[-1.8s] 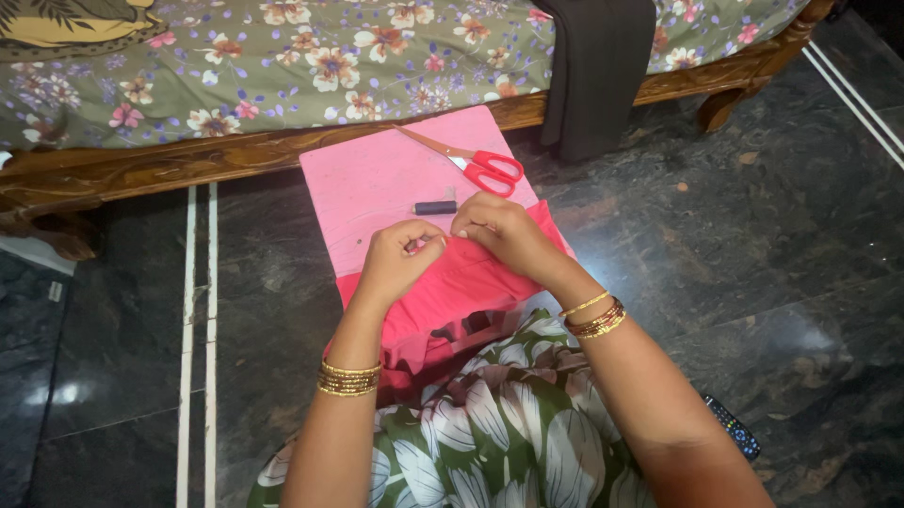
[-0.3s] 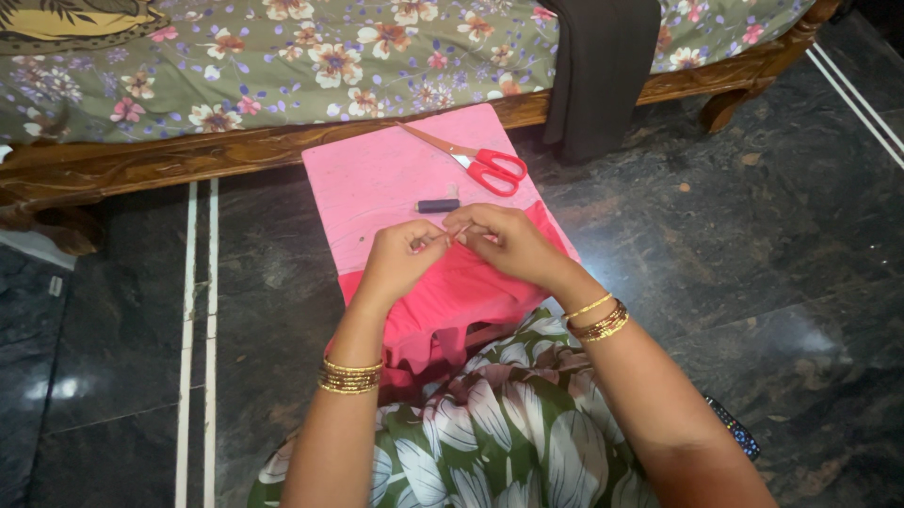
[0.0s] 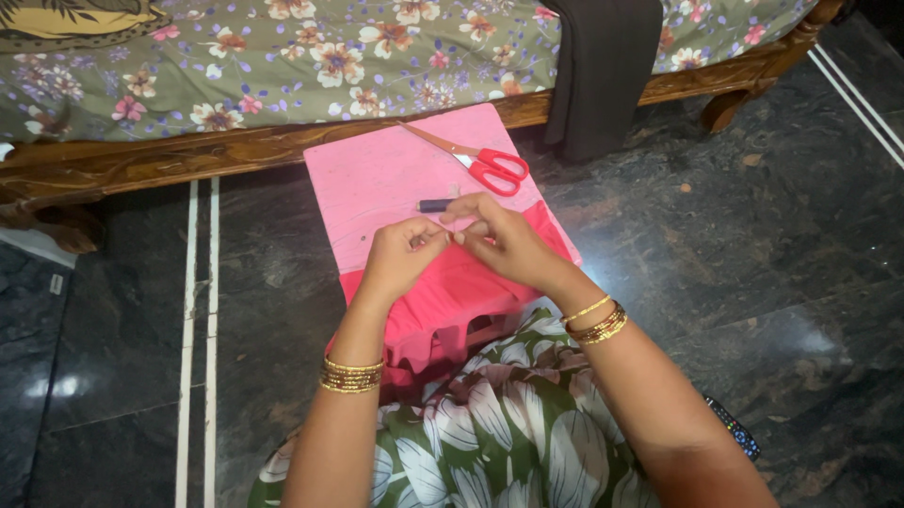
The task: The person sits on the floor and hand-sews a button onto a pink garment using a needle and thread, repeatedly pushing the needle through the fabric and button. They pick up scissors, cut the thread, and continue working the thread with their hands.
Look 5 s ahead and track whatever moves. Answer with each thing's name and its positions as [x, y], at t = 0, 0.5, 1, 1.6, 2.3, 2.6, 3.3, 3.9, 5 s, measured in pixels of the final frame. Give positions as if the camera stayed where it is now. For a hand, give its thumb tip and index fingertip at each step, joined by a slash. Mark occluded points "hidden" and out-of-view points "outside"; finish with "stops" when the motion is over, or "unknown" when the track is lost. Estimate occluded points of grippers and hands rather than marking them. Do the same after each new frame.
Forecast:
sewing needle with thread: [452, 234] [452, 231] [465, 213] [520, 171] [550, 156] [524, 166] [459, 239] stops
right hand: [462, 237]/[454, 212] [458, 236]/[458, 230] [469, 210]/[469, 209] [529, 163]/[524, 161] [560, 149]/[559, 145] [531, 163]/[529, 157] [473, 237]/[471, 232] stops

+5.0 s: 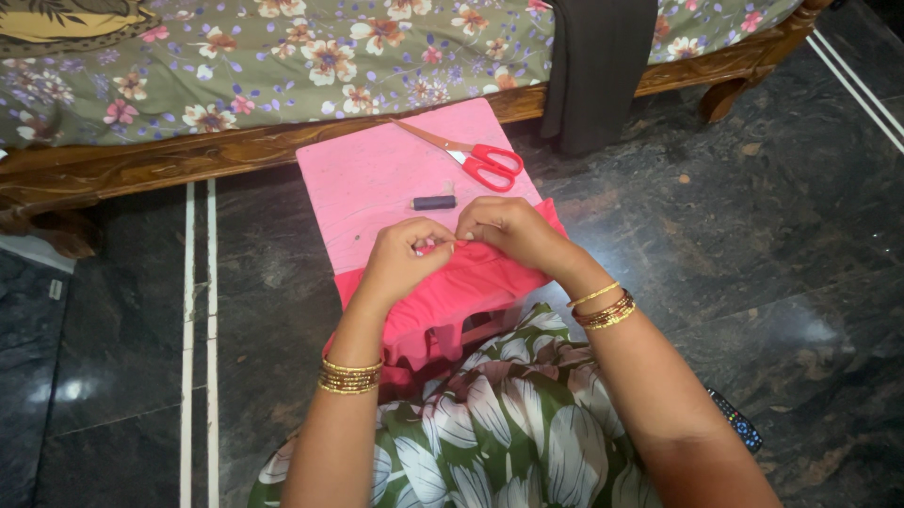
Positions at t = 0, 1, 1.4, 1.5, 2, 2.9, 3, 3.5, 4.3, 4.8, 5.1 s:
sewing needle with thread: [458, 240] [455, 234] [454, 233] [454, 233] [456, 230] [461, 217] [468, 208] [505, 173] [532, 156] [490, 182] [458, 226]
right hand: [469, 239]/[465, 234] [464, 234]/[455, 223] [465, 234]/[461, 229] [464, 236]/[460, 229] [463, 230]/[458, 221] [466, 215]/[468, 213] [472, 202]/[474, 202] [515, 169]/[515, 164] [540, 150]/[540, 144] [496, 178]/[494, 173] [469, 218]/[465, 213]

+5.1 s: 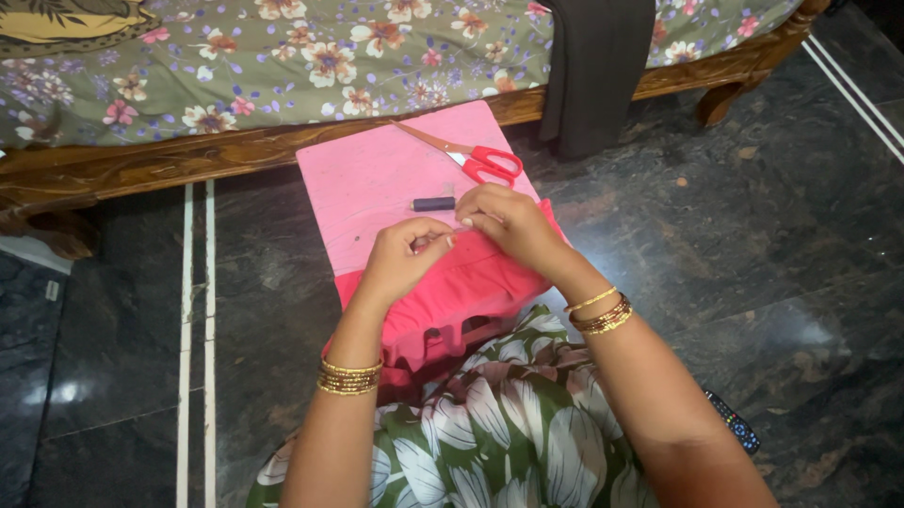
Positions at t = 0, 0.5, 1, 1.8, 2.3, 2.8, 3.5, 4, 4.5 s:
right hand: [469, 220]/[464, 215] [464, 234]/[462, 228] [465, 239]/[462, 232] [467, 240]/[461, 238] [467, 239]/[457, 233] [462, 243]/[456, 239] [465, 222]/[460, 208] [455, 246]/[457, 239] [455, 242]/[456, 233]

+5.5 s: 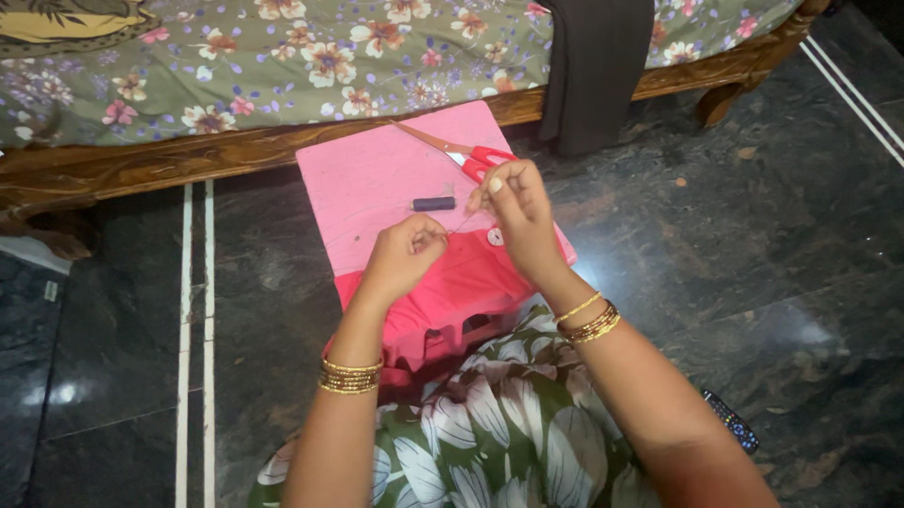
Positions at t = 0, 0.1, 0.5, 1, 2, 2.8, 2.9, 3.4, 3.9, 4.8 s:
sewing needle with thread: [486, 188] [494, 180] [526, 161] [521, 161] [516, 167] [461, 230] [462, 231] stops
right hand: [494, 182]/[493, 184] [502, 174]/[502, 173] [536, 152]/[531, 154] [528, 156]/[528, 148] [523, 157]/[523, 153] [467, 228]/[464, 226] [472, 228]/[467, 228] [477, 230]/[466, 228] [473, 237]/[467, 235] [471, 239]/[464, 236]

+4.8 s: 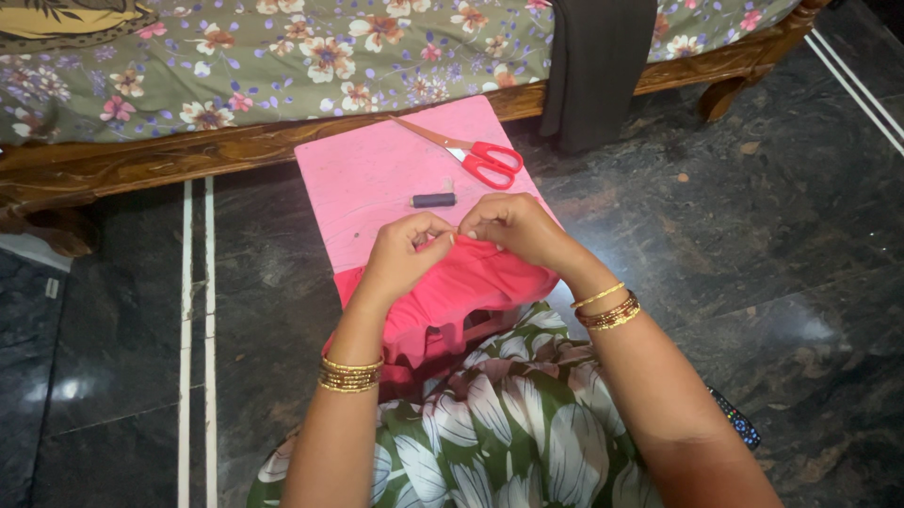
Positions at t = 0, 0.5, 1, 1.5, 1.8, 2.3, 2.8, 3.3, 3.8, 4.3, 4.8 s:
sewing needle with thread: [460, 234] [462, 236] [459, 237] [458, 231] [456, 232] [453, 229] [450, 229] [449, 224] [482, 192] [510, 170] [518, 177]
right hand: [472, 235]/[464, 232] [471, 237]/[463, 236] [467, 241]/[459, 234] [471, 235]/[458, 221] [468, 233]/[457, 217] [462, 237]/[458, 221] [458, 236]/[458, 227] [452, 227]/[456, 220] [488, 187]/[490, 184] [517, 164]/[518, 162] [526, 157]/[526, 155]

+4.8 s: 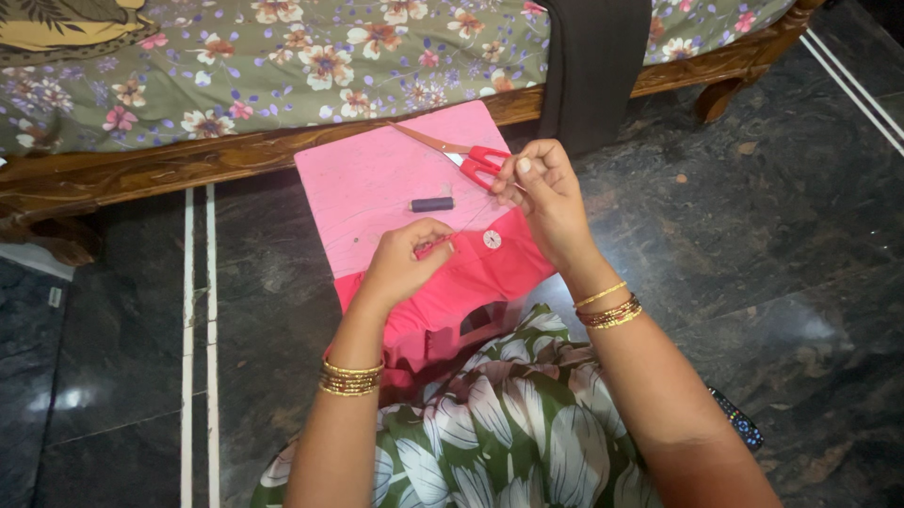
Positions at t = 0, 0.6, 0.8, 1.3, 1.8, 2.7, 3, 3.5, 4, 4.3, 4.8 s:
sewing needle with thread: [517, 181] [520, 174] [512, 171] [464, 222] [458, 231] [455, 235] [457, 233] [456, 233] [455, 233] [453, 229] [454, 224]
right hand: [524, 161]/[524, 159] [528, 155]/[529, 153] [517, 161]/[517, 156] [468, 214]/[465, 211] [470, 230]/[468, 225] [468, 236]/[466, 229] [467, 237]/[465, 230] [469, 234]/[459, 226] [467, 239]/[454, 224] [468, 230]/[451, 214] [462, 227]/[450, 217]

